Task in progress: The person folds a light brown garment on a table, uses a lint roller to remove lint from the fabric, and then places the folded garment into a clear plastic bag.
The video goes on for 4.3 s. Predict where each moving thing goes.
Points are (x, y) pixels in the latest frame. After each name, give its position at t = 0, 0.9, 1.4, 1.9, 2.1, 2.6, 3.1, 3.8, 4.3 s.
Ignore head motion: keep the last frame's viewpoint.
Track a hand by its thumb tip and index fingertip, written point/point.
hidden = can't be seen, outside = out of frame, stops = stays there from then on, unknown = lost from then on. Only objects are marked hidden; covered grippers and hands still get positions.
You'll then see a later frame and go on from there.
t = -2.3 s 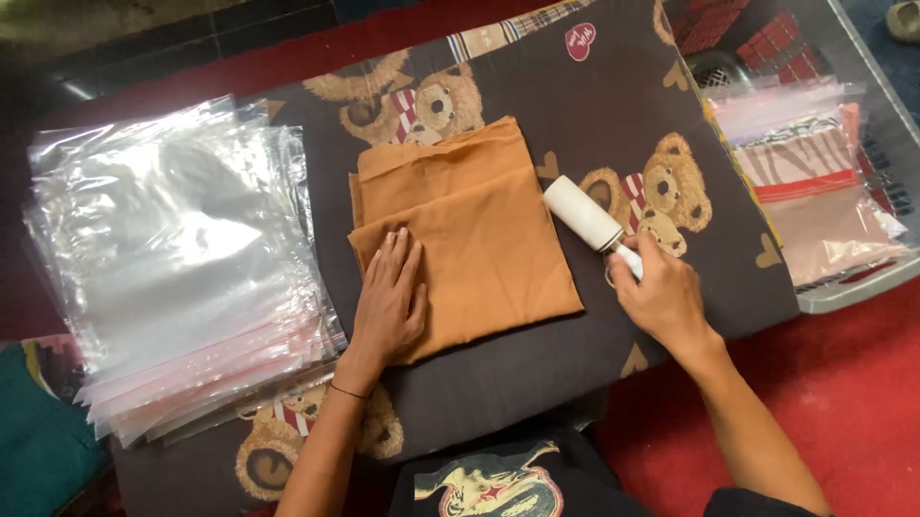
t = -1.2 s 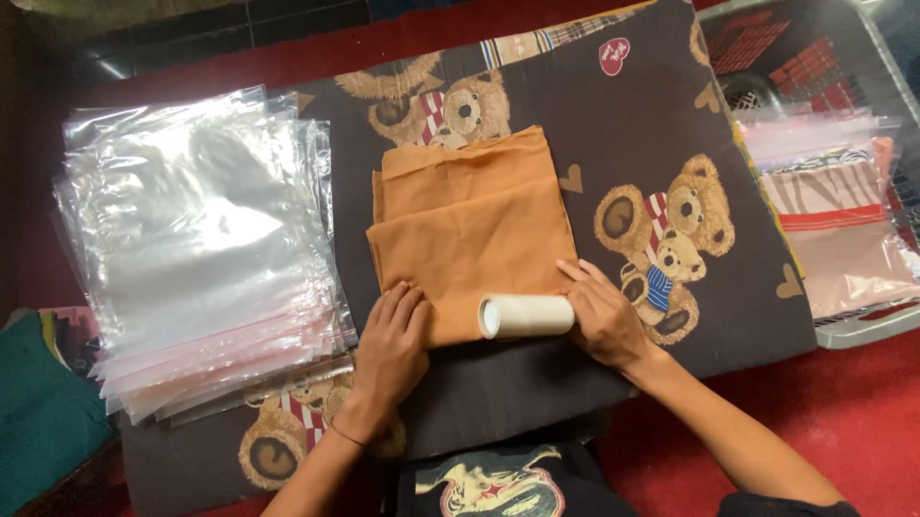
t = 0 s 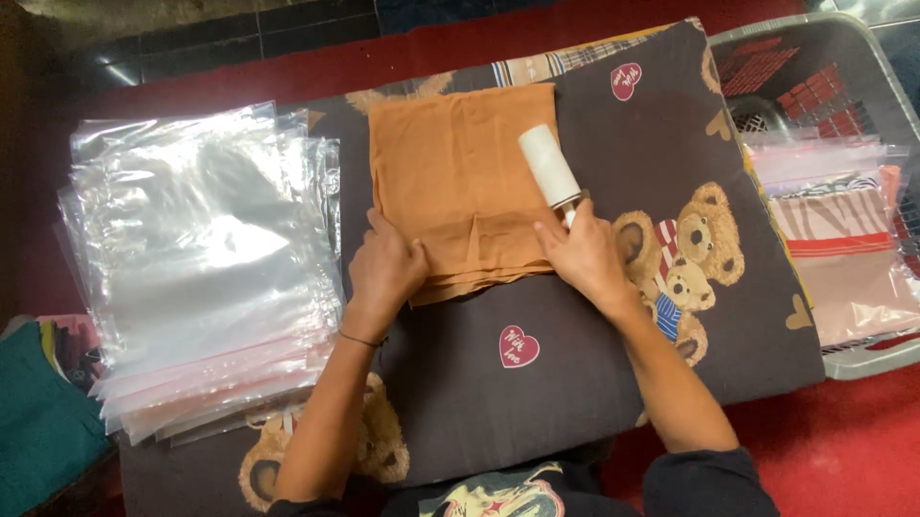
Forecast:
light brown garment: (466, 190) (482, 220) stops
white lint roller: (552, 172) (490, 300) (531, 309) (534, 284) (647, 206) (593, 121) (567, 83) (433, 129) (412, 190)
left hand: (420, 243)/(371, 211) (425, 279)/(430, 256) (449, 292)/(446, 253) (448, 300)/(443, 256) (445, 304)/(444, 257) (483, 280)/(465, 234) (482, 280)/(464, 232) (456, 301)/(441, 275) (416, 291)/(418, 271)
right hand: (540, 226)/(576, 223) (526, 351)/(528, 328) (551, 362)/(555, 351) (566, 333)/(568, 317) (650, 256)/(658, 248) (612, 164)/(615, 151) (590, 121)/(593, 109) (477, 146)/(477, 124) (453, 193)/(459, 179)

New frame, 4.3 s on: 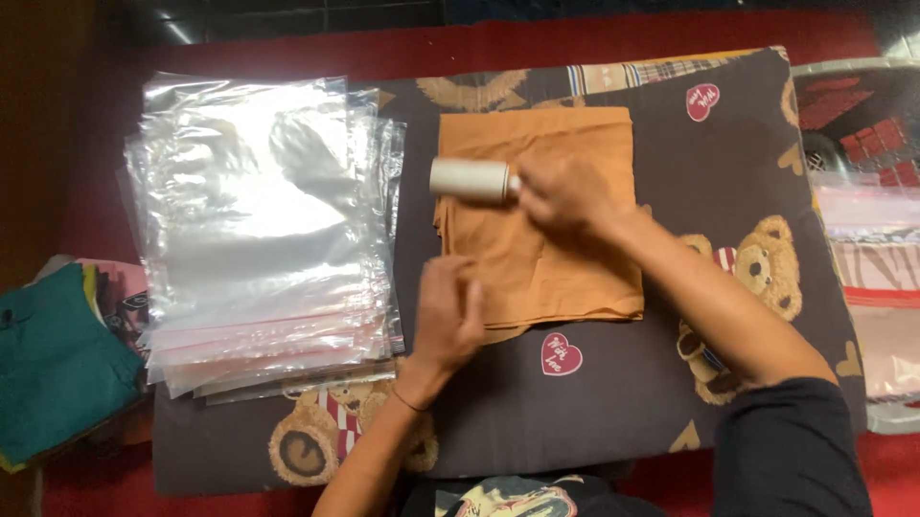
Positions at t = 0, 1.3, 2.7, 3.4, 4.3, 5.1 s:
light brown garment: (538, 220) (538, 220) (549, 303) outside (556, 235) (558, 252)
white lint roller: (476, 181) (629, 263) (612, 342) hidden (636, 391) (511, 335)
left hand: (474, 283)/(478, 262) (511, 295)/(510, 250) (489, 387)/(493, 349) outside (508, 389)/(498, 394) (489, 289)/(490, 303)
right hand: (517, 189)/(525, 177) (652, 312)/(658, 295) (648, 439)/(643, 397) unknown

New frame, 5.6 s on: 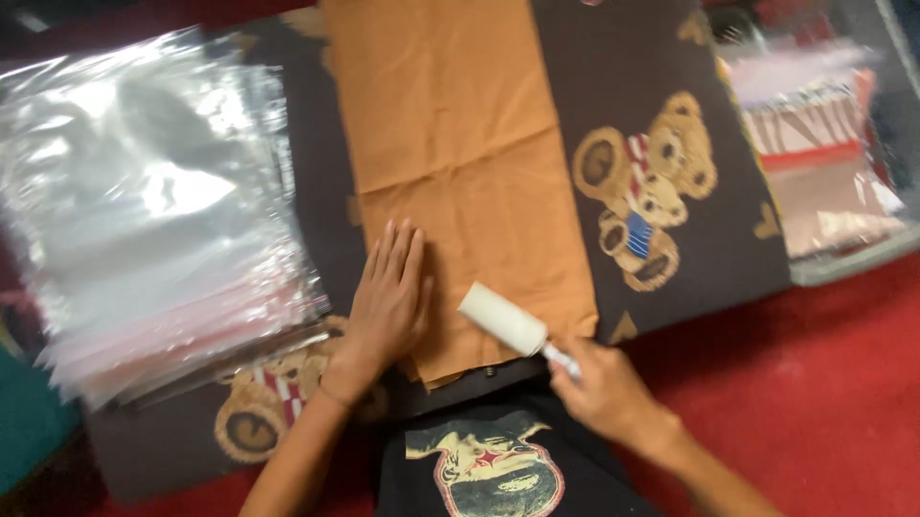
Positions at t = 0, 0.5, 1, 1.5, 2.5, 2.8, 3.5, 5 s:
white lint roller: (509, 323) (604, 275) (604, 219) (596, 118) (408, 222) (404, 196) (502, 148) (533, 171)
left hand: (428, 277)/(419, 231) (452, 298)/(432, 247) (447, 288)/(426, 241) (439, 268)/(421, 234) (423, 354)/(431, 318) (438, 362)/(431, 336) (419, 226)/(393, 177) (410, 246)/(410, 221)
right hand: (550, 367)/(555, 361) (620, 335)/(627, 330) (631, 278)/(638, 269) (611, 176)/(618, 169) (471, 231)/(461, 225) (461, 210)/(462, 214) (538, 186)/(545, 183) (566, 190)/(562, 168)

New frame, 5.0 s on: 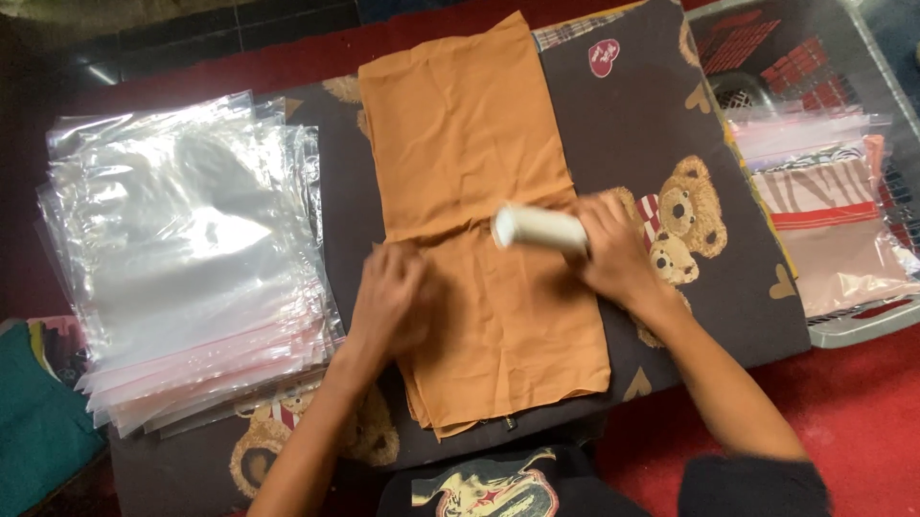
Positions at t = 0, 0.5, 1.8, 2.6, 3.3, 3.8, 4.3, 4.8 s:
light brown garment: (482, 227) (476, 231) (471, 198) stops
white lint roller: (543, 230) (562, 408) (618, 272) (491, 299) (513, 331) (501, 332) (549, 305) (519, 341)
left hand: (425, 296)/(426, 274) (430, 401)/(448, 381) (419, 307)/(409, 309) (391, 289)/(385, 330) (470, 340)/(456, 292) (475, 346)/(455, 296) (457, 362)/(458, 307) (437, 337)/(447, 305)
right hand: (576, 248)/(572, 229) (599, 381)/(590, 372) (618, 327)/(626, 321) (517, 362)/(536, 343) (543, 385)/(553, 379) (541, 382)/(543, 367) (575, 350)/(596, 329) (561, 313)/(563, 310)

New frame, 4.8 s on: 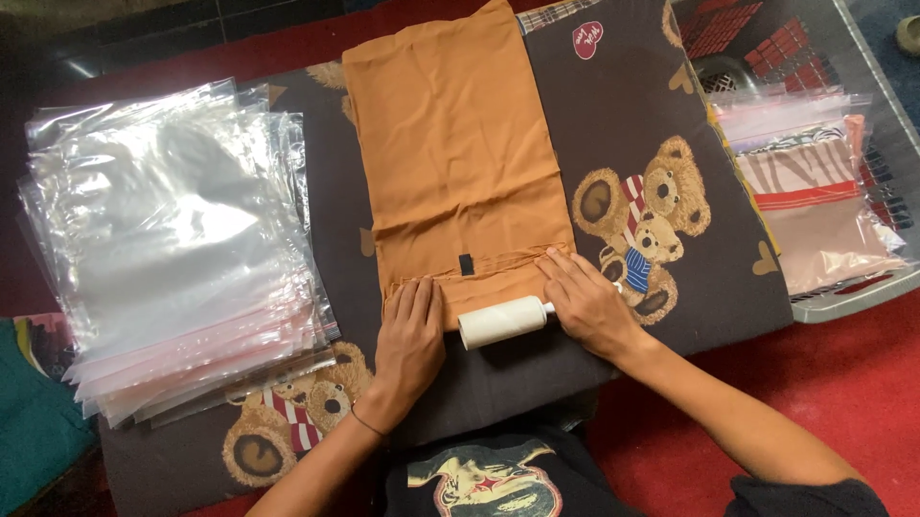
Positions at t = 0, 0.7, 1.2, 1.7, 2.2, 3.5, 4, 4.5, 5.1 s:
light brown garment: (460, 175) (475, 246) stops
white lint roller: (509, 320) (536, 309) (479, 279) (425, 173) (403, 221) (471, 272) (532, 241) (565, 244) (572, 269)
left hand: (428, 319)/(437, 286) (419, 370)/(432, 347) (396, 352)/(403, 345) (442, 360)/(445, 344) (441, 311)/(433, 302) (437, 292)/(407, 246) (444, 293)/(411, 249) (442, 302)/(423, 272) (398, 354)/(401, 343)
right hand: (550, 291)/(551, 288) (569, 352)/(564, 333) (529, 299)/(529, 284) (479, 183)/(466, 175) (458, 229)/(450, 209) (525, 290)/(521, 278) (580, 280)/(582, 278) (572, 294)/(598, 277) (576, 330)/(583, 312)

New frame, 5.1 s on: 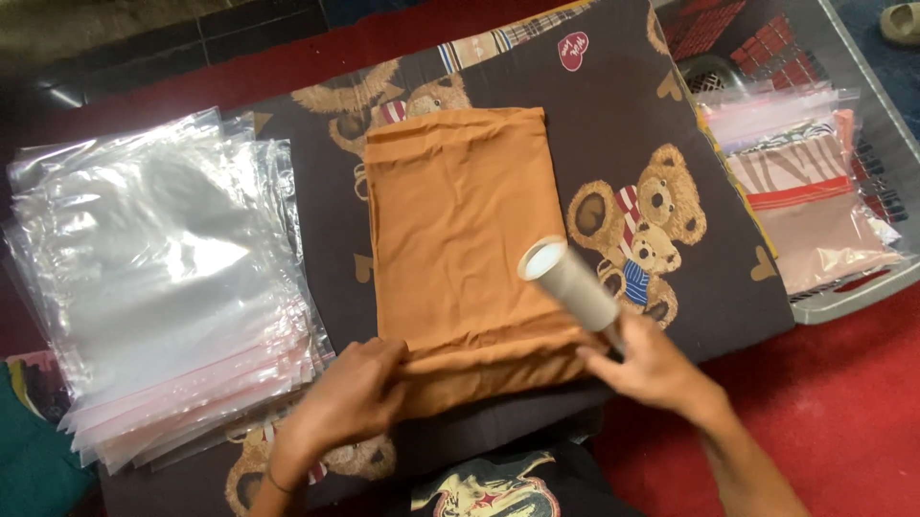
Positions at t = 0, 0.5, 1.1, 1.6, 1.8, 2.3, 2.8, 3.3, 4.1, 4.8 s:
light brown garment: (471, 263) (471, 195) (466, 191) (461, 192) (462, 222) (468, 246) stops
white lint roller: (572, 287) (584, 23) (539, 90) (548, 171) (552, 198) (503, 330) (510, 268) (522, 196) (423, 218) (425, 288)
left hand: (401, 384)/(403, 373) (380, 138)/(369, 144) (398, 160)/(381, 125) (388, 265)/(361, 231) (398, 305)/(380, 270) (441, 320)/(424, 278) (445, 320)/(425, 276) (442, 321)/(422, 276) (449, 333)/(434, 286) (386, 255)/(391, 215)
right hand: (579, 349)/(586, 331) (551, 114)/(567, 110) (545, 156)/(573, 135) (552, 228)/(571, 228) (559, 256)/(577, 246) (546, 376)/(546, 360) (560, 304)/(554, 294) (565, 231)/(565, 226) (483, 228)/(478, 215) (470, 303)/(455, 280)

